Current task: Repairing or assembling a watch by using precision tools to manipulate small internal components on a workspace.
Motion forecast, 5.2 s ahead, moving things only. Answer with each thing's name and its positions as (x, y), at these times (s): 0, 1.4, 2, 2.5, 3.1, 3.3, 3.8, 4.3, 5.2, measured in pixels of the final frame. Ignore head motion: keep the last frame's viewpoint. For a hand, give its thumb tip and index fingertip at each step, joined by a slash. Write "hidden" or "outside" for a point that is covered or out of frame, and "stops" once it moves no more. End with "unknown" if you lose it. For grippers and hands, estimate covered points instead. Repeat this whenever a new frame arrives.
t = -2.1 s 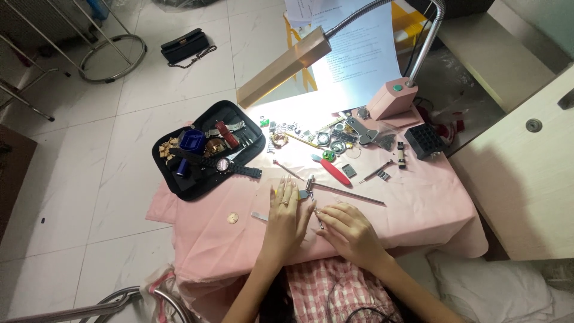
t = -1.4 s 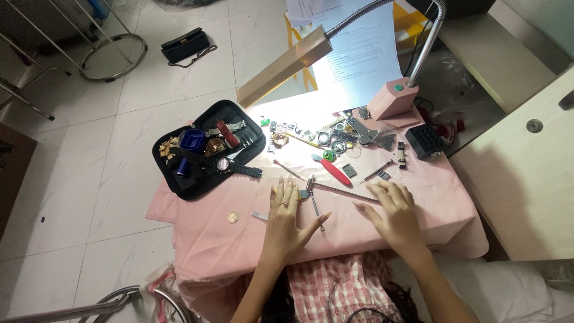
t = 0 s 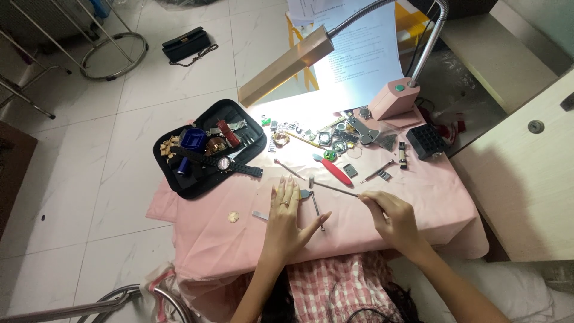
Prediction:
small metal hammer: (342, 191) (342, 191) (343, 195) (356, 186) (353, 198) stops
silver precision screwdriver: (317, 213) (317, 213) (317, 213) (317, 213) (320, 229) (333, 210) (326, 194) (326, 199) (324, 207)
left hand: (329, 218)/(298, 184) (330, 219)/(298, 185) (330, 219)/(297, 185) (330, 219)/(298, 184) (320, 218)/(298, 182) (323, 221)/(298, 185) (318, 223)/(298, 185) (311, 211)/(298, 185) (302, 209)/(299, 185)
right hand: (361, 196)/(357, 197) (360, 198)/(358, 198) (361, 200)/(356, 199) (372, 200)/(371, 196) (337, 251)/(326, 245) (339, 220)/(337, 217) (326, 196)/(325, 190) (324, 200)/(322, 196) (327, 215)/(327, 214)

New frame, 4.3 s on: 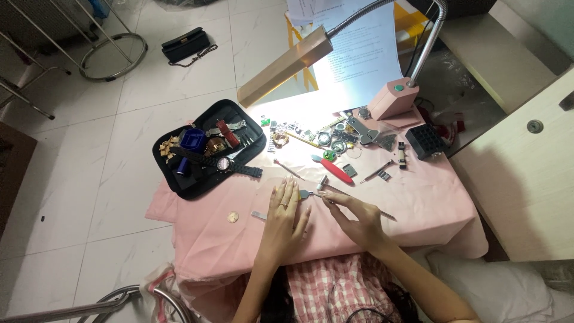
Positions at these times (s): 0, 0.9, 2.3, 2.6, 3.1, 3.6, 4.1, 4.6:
silver precision screwdriver: (326, 198) (324, 206) (320, 211) (321, 208) (326, 204) (325, 204) (319, 208) (317, 212)
left hand: (311, 210)/(298, 185) (302, 208)/(299, 185) (321, 217)/(297, 183) (322, 218)/(297, 183) (319, 213)/(297, 183) (315, 210)/(297, 181) (316, 209)/(298, 185) (321, 216)/(297, 185)
right hand: (324, 200)/(322, 196) (326, 215)/(326, 214) (325, 242)/(324, 218) (335, 236)/(328, 221) (327, 230)/(324, 226) (328, 230)/(338, 219) (321, 225)/(316, 216) (319, 229)/(331, 218)

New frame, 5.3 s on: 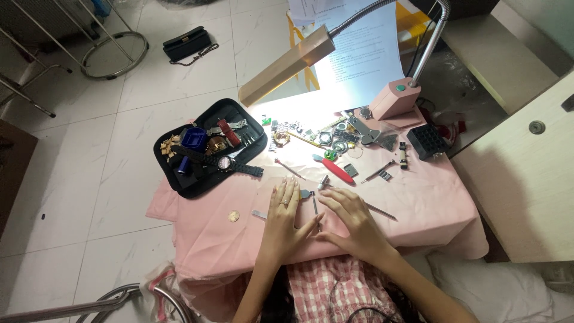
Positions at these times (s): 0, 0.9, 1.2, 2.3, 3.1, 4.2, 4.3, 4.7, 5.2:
silver precision screwdriver: (316, 211) (308, 215) (308, 215) (308, 215) (311, 205) (326, 188) (322, 190) (318, 200) (317, 207)
left hand: (323, 218)/(298, 185) (303, 210)/(300, 184) (300, 210)/(298, 184) (299, 212)/(297, 185) (305, 214)/(299, 184) stops
right hand: (313, 234)/(317, 200) (314, 231)/(312, 204) (312, 206)/(304, 186) (314, 208)/(305, 188) (315, 240)/(304, 213) (334, 193)/(331, 187) (329, 191)/(325, 187) (320, 212)/(317, 206) (323, 226)/(318, 213)

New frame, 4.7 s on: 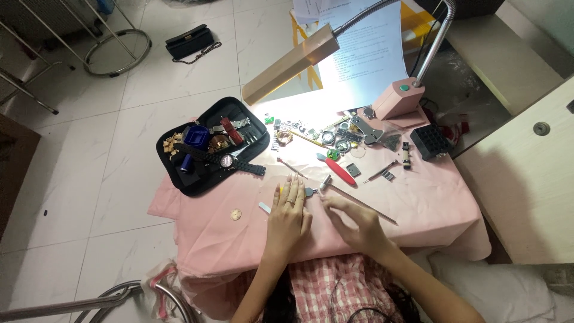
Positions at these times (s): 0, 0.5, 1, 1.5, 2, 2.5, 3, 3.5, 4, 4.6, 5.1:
silver precision screwdriver: (322, 199) (321, 207) (320, 208) (323, 205) (323, 208) (339, 206) (332, 199) (331, 199) (332, 206) stops
left hand: (304, 211)/(303, 183) (307, 210)/(303, 181) (308, 206)/(303, 181) (324, 209)/(303, 180) (310, 204)/(302, 182) (306, 207)/(302, 182) (307, 206)/(303, 182) (310, 204)/(302, 184) (312, 205)/(304, 185) (321, 202)/(304, 180) (333, 203)/(304, 178)
right hand: (324, 211)/(320, 205) (326, 225)/(322, 212) (323, 233)/(318, 216) (328, 231)/(327, 219) (329, 247)/(321, 226) (345, 223)/(347, 210) (337, 207)/(334, 200) (336, 205)/(332, 201) (328, 211)/(331, 209) stops

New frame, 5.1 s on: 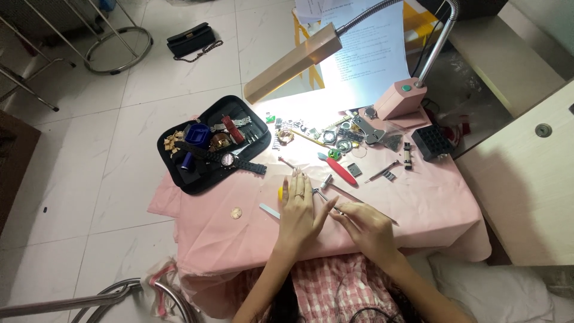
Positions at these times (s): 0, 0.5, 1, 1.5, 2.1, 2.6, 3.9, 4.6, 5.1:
small metal hammer: (356, 199) (356, 199) (364, 193) (349, 196) (357, 182) (350, 192) stops
left hand: (334, 203)/(305, 178) (336, 206)/(305, 179) (338, 206)/(306, 178) (339, 206)/(305, 178) (338, 207)/(306, 179) (337, 206)/(307, 175) (318, 210)/(307, 177) stops
right hand: (331, 215)/(335, 211) (366, 213)/(376, 199) (372, 202)/(368, 195) (361, 200)/(355, 198) (362, 199)/(364, 190) (348, 235)/(339, 214) (341, 207)/(336, 203) stops

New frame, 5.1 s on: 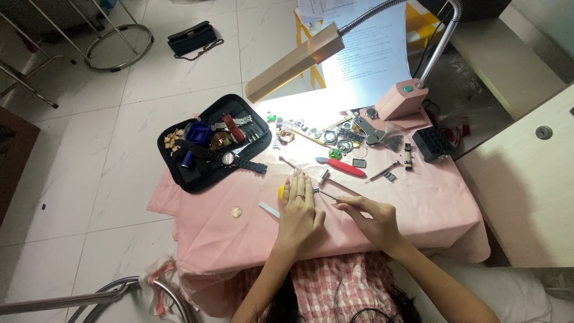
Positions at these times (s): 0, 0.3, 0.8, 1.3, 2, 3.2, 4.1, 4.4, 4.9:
left hand: (319, 210)/(308, 176) (320, 210)/(308, 177) (320, 211)/(309, 177) (317, 210)/(309, 177) (316, 210)/(310, 177) (315, 206)/(312, 178) (319, 203)/(313, 176) (330, 203)/(311, 177) (325, 200)/(311, 177)
right hand: (341, 204)/(337, 202) (340, 202)/(338, 200) (335, 206)/(333, 204) (340, 203)/(337, 201) (335, 206)/(332, 206) (327, 221)/(328, 206) (334, 211)/(333, 198) stops

